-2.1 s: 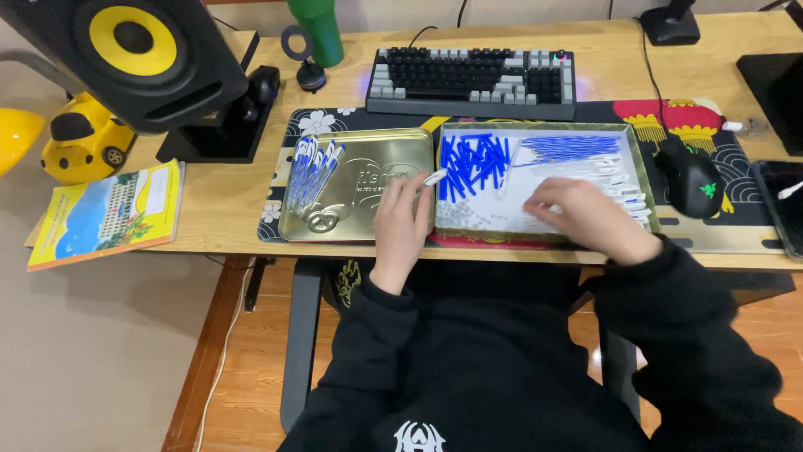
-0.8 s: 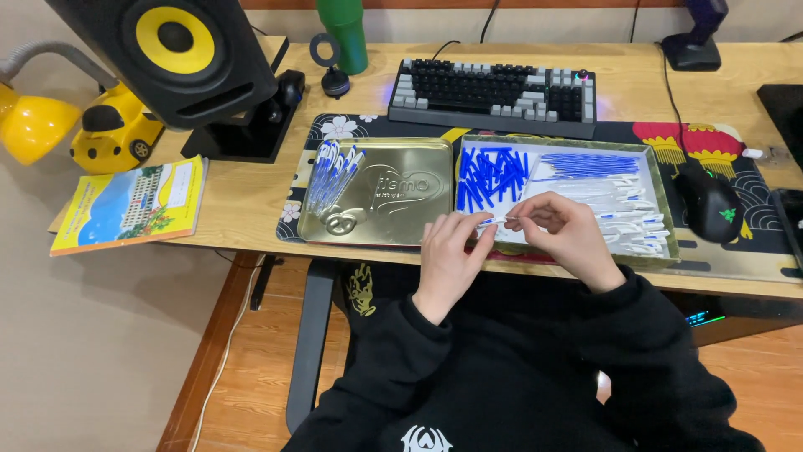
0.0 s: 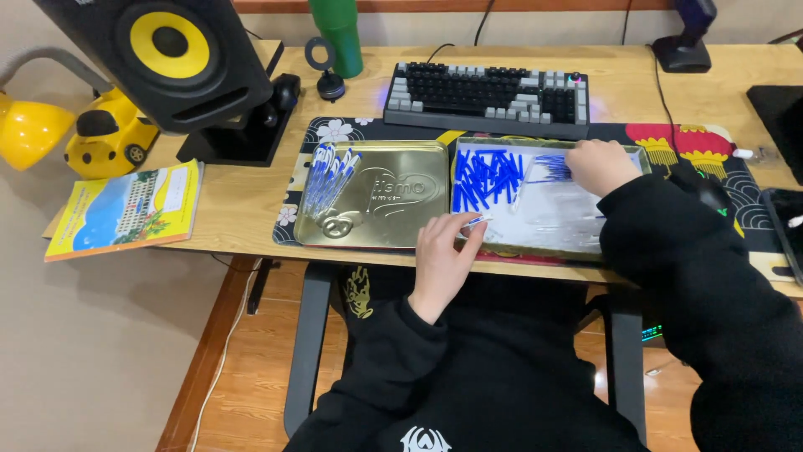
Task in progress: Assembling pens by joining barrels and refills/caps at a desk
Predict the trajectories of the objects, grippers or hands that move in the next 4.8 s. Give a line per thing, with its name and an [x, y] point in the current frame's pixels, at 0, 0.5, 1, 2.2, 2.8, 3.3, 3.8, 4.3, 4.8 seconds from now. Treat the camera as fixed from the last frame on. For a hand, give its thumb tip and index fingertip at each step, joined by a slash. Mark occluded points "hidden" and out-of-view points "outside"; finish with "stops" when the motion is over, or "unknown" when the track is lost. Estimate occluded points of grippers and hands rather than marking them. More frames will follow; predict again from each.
clear pen barrel with white clip: [469, 223] [466, 223] [470, 227] [466, 228] [460, 219] [462, 220] [476, 238] [484, 242] [484, 244]
thin blue ink refill: hidden [584, 123] [580, 180] [498, 219] hidden hidden hidden hidden hidden
blue pen plunger: hidden hidden hidden hidden hidden [518, 170] [528, 232] stops
left hand: [484, 227]/[481, 219] [481, 227]/[475, 220] [490, 230]/[478, 226] [487, 228]/[473, 232] [471, 222]/[467, 208] [473, 226]/[470, 212] [499, 240]/[490, 231] [506, 245]/[498, 237] [508, 248]/[495, 241]
right hand: [574, 171]/[575, 172] [585, 140]/[584, 130] [574, 176]/[571, 152] [497, 235]/[490, 199] [525, 174]/[528, 175] [506, 168]/[525, 163] [520, 237]/[511, 224] [516, 241]/[513, 230] [522, 238]/[525, 229]

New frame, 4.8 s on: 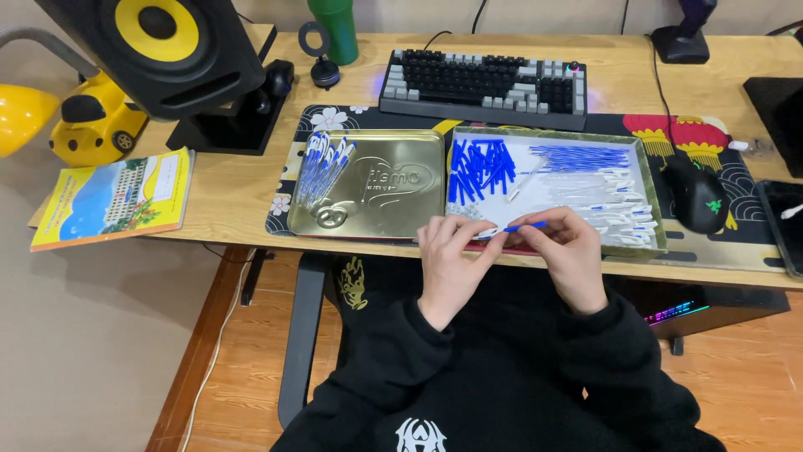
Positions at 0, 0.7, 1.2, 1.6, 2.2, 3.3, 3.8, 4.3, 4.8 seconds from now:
clear pen barrel with white clip: [481, 234] [480, 229] [479, 229] [466, 227] [473, 215] [515, 246] [336, 163] [343, 163] [338, 172]
blue pen plunger: [526, 227] [501, 228] [488, 228] [478, 229] hidden hidden hidden hidden hidden
left hand: [505, 238]/[492, 230] [495, 236]/[485, 225] [492, 236]/[488, 218] [495, 233]/[460, 234] [479, 225]/[473, 212] [530, 250]/[531, 235] [350, 173]/[346, 150] [366, 182]/[362, 183] [394, 192]/[401, 198]
right hand: [519, 227]/[522, 218] [509, 220]/[500, 226] [497, 220]/[495, 231] [554, 162]/[551, 163] [611, 178]/[604, 174] [561, 242]/[560, 172] [635, 172]/[643, 140] [604, 152]/[607, 165] [599, 170]/[597, 170]

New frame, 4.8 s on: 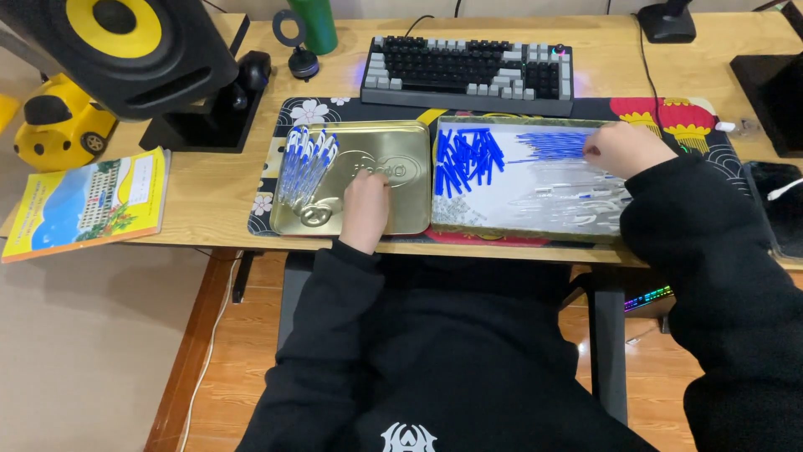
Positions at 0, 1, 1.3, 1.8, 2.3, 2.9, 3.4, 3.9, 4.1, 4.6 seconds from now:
clear pen barrel with white clip: hidden [594, 162] [465, 225] [436, 209] [448, 214] [445, 216] [444, 219] [452, 216] [451, 215] [458, 205]
left hand: [379, 186]/[387, 192] [419, 200]/[424, 174] [464, 212]/[473, 185] [444, 212]/[452, 199] [457, 216]/[462, 206] [454, 214]/[461, 211] [452, 218]/[459, 217] [459, 221]/[460, 208] [458, 221]/[459, 209] [464, 209]/[468, 197]
right hand: [586, 156]/[585, 156] [589, 165]/[599, 164] [478, 236]/[468, 223] [471, 218]/[468, 210] [463, 210]/[468, 208] [461, 212]/[462, 209] [465, 210]/[467, 209] [470, 209]/[477, 211] [476, 206]/[474, 209] [470, 200]/[467, 203]

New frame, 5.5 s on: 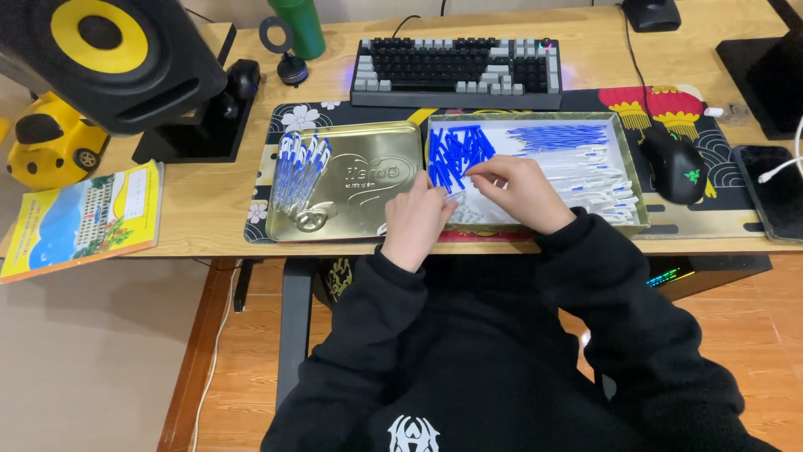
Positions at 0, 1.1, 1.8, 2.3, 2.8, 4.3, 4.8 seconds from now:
clear pen barrel with white clip: [448, 200] [478, 223] [454, 214] [458, 214] [452, 215] [455, 218] [452, 225]
thin blue ink refill: hidden hidden hidden hidden hidden [562, 209] [512, 187]
small translucent pen piece: [465, 176] [482, 180] [480, 201] [471, 204] hidden hidden hidden
left hand: [453, 205]/[444, 203] [490, 229]/[491, 206] [468, 214]/[462, 200] [470, 218]/[466, 205] [467, 215]/[463, 199] [463, 221]/[468, 206] [466, 224]/[468, 212]
right hand: [473, 179]/[466, 174] [484, 183]/[480, 178] [487, 208]/[482, 202] [483, 212]/[472, 203] [533, 164]/[519, 149] [520, 192]/[515, 180] [477, 212]/[474, 204]

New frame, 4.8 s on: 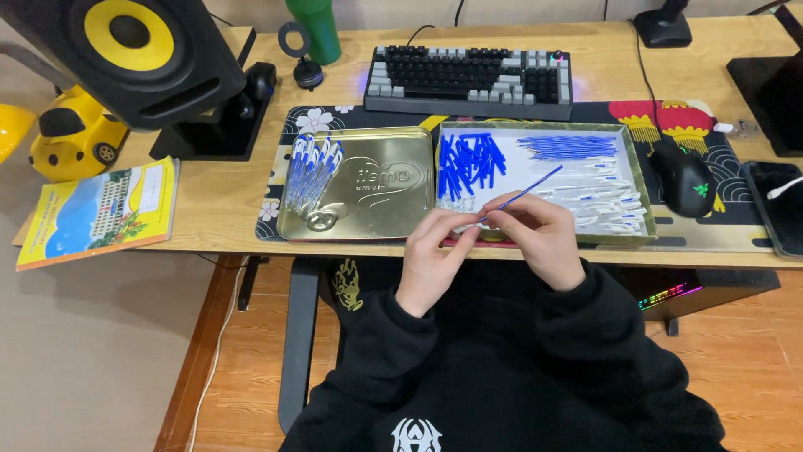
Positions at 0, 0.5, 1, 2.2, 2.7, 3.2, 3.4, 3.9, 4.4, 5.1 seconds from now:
clear pen barrel with white clip: [462, 229] [448, 223] [441, 219] [430, 230] [435, 231] [434, 232] [452, 236] [468, 235] [481, 233] [490, 236]
thin blue ink refill: [522, 193] [479, 205] hidden hidden hidden hidden hidden hidden hidden hidden
blue pen plunger: hidden hidden [491, 173] [492, 212] [480, 213] [479, 219] [502, 222] [509, 227] [516, 232] [524, 235]
left hand: [476, 228]/[478, 216] [463, 221]/[466, 207] [459, 217]/[461, 204] [465, 222]/[470, 211] [466, 223]/[470, 213] [469, 228]/[476, 214] [483, 235]/[494, 212] [476, 240]/[488, 222] [493, 240]/[496, 220] [501, 240]/[502, 223]
right hand: [487, 216]/[484, 209] [495, 202]/[483, 171] [494, 183]/[491, 181] [478, 217]/[471, 211] [484, 210]/[477, 207] [483, 219]/[477, 214] [506, 202]/[514, 148] [522, 219]/[532, 152] [562, 214]/[561, 149] [567, 238]/[573, 157]

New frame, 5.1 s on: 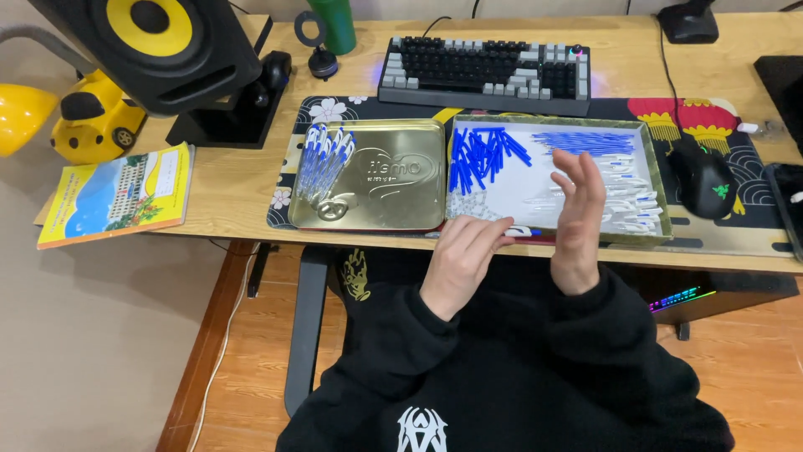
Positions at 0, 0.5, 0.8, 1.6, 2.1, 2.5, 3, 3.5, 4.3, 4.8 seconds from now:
clear pen barrel with white clip: [502, 232] [424, 176] [336, 154] [346, 148] [350, 168] stops
clear pen barrel with white clip: hidden hidden hidden [586, 186] [582, 160] [516, 172] [418, 176] [427, 202] [447, 207] [462, 225]
small translucent pen piece: hidden hidden hidden hidden hidden hidden hidden [486, 193] [486, 183] [479, 216]
left hand: [512, 237]/[514, 220] [435, 181]/[434, 165] [345, 163]/[341, 131] [362, 146]/[359, 142] [406, 148]/[407, 144] [490, 192]/[498, 168] [420, 188]/[417, 165] [430, 205]/[436, 171] [454, 213]/[462, 187] [479, 223]/[482, 214]
right hand: [580, 236]/[590, 154] [575, 209]/[592, 154] [552, 190]/[571, 156] [602, 189]/[597, 183] [607, 173]/[601, 166] [527, 171]/[518, 149] [520, 164]/[516, 167] [491, 195]/[478, 191] [493, 192]/[490, 185] [484, 215]/[478, 214]

